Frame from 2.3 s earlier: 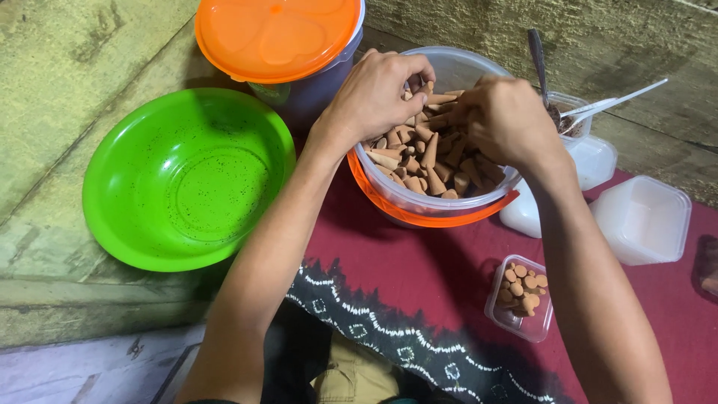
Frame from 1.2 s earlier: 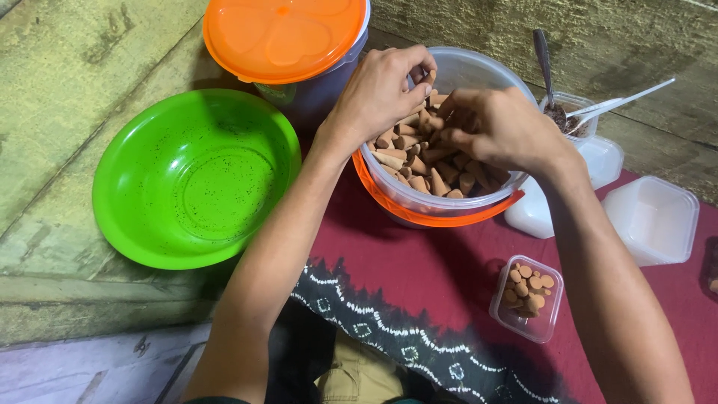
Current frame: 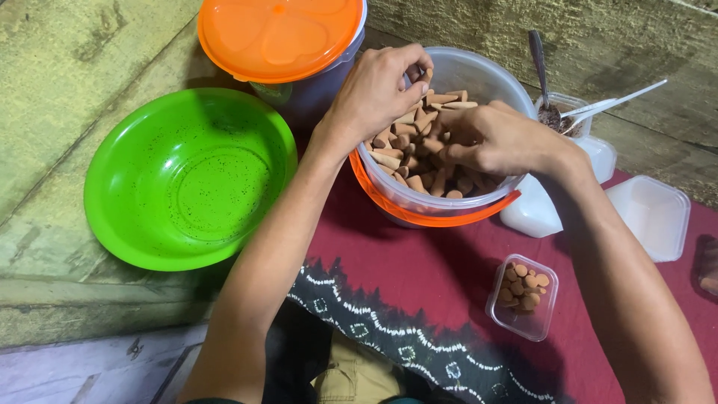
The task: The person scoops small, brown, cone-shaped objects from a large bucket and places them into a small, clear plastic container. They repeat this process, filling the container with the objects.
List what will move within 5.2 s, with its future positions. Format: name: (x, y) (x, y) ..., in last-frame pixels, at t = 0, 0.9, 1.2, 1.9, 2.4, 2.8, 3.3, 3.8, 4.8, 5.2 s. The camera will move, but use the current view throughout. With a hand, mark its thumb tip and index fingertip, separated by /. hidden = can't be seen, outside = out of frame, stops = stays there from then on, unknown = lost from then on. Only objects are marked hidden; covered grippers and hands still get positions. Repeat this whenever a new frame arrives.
brown incense cone: (424, 76) (424, 77) (427, 86) (426, 108) hidden hidden hidden hidden hidden hidden
brown incense cone: hidden hidden hidden hidden hidden hidden hidden hidden (491, 131) (578, 198)
left hand: (424, 85)/(426, 78) (425, 87)/(427, 76) (425, 94)/(427, 88) (425, 114)/(440, 102) (421, 113)/(429, 118) (424, 123)/(430, 125) (413, 78)/(430, 75) (413, 80)/(431, 79) (420, 138)/(424, 124) (407, 127)/(421, 118)
right hand: (454, 152)/(453, 154) (469, 128)/(459, 110) (467, 117)/(467, 102) (448, 113)/(456, 109) (440, 149)/(461, 154) (448, 157)/(450, 148) (453, 155)/(438, 150) (443, 149)/(446, 142) (498, 134)/(495, 122) (592, 205)/(593, 189)

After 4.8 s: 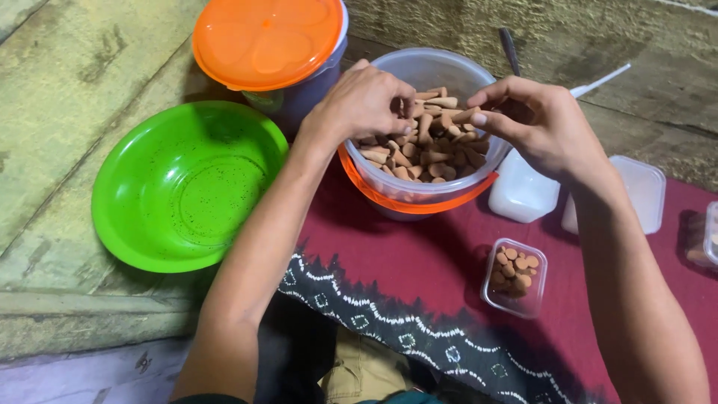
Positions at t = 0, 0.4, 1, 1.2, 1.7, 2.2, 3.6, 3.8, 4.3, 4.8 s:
brown incense cone: hidden hidden hidden (532, 219) (534, 260) (523, 268) (520, 269) (521, 269) (522, 272) (522, 276)
brown incense cone: (467, 117) (550, 170) (546, 208) (558, 211) (587, 254) (570, 261) (551, 282) (540, 284) (527, 297) (522, 301)
left hand: (406, 130)/(408, 118) (393, 122)/(406, 112) (486, 164)/(506, 142) (516, 219)/(547, 203) (522, 261)/(530, 256) (520, 270)/(521, 260) (519, 269)/(518, 263) (518, 268)/(517, 262) (517, 270)/(517, 266) (515, 273)/(517, 269)
right hand: (473, 118)/(470, 108) (562, 175)/(562, 161) (560, 214)/(557, 199) (572, 218)/(571, 200) (595, 263)/(582, 242) (583, 266)/(562, 249) (543, 288)/(548, 276) (538, 291)/(542, 279) (530, 308)/(529, 294) (524, 310)/(523, 298)

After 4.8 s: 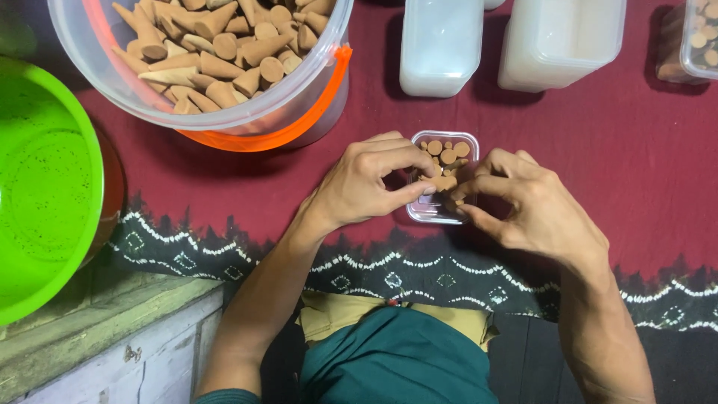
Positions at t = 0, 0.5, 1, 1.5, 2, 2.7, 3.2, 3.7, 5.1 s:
brown incense cone: (442, 183) (436, 178) (436, 178) (431, 163) (430, 165) (438, 194) (442, 203) hidden hidden
brown incense cone: (458, 203) (483, 181) (475, 190) (469, 194) (462, 204) stops
left hand: (434, 181)/(434, 176) (436, 178)/(433, 175) (436, 177)/(433, 174) (430, 162)/(423, 156) (429, 162)/(422, 157) (444, 194)/(439, 190) (447, 199)/(443, 197) stops
right hand: (461, 214)/(459, 199) (489, 186)/(496, 172) (467, 204)/(472, 180) (474, 216)/(476, 175) (462, 214)/(457, 197) (464, 213)/(469, 192) (461, 213)/(466, 189) (460, 214)/(468, 189) (467, 214)/(476, 209)

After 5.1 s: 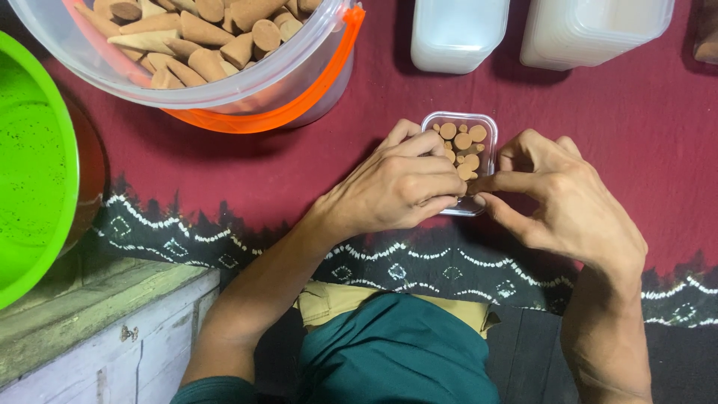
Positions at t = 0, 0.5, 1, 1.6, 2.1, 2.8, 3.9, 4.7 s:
left hand: (463, 193)/(457, 192) (463, 195)/(463, 190) (465, 189)/(462, 189) (456, 184)/(445, 170) (461, 193)/(458, 193) (452, 180)/(445, 190) (462, 187)/(465, 191) (455, 191)/(459, 189)

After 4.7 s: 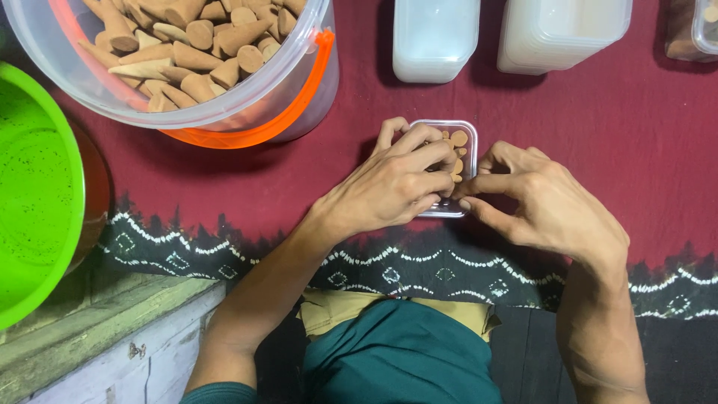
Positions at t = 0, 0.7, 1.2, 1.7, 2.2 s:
left hand: (440, 193)/(442, 192) (447, 186)/(445, 187) (442, 189)/(447, 187) (440, 172)/(435, 161) (433, 157)/(430, 153)
right hand: (466, 206)/(467, 202) (466, 207)/(464, 199) (466, 206)/(461, 197) (467, 202)/(467, 192) (468, 181)/(474, 170)

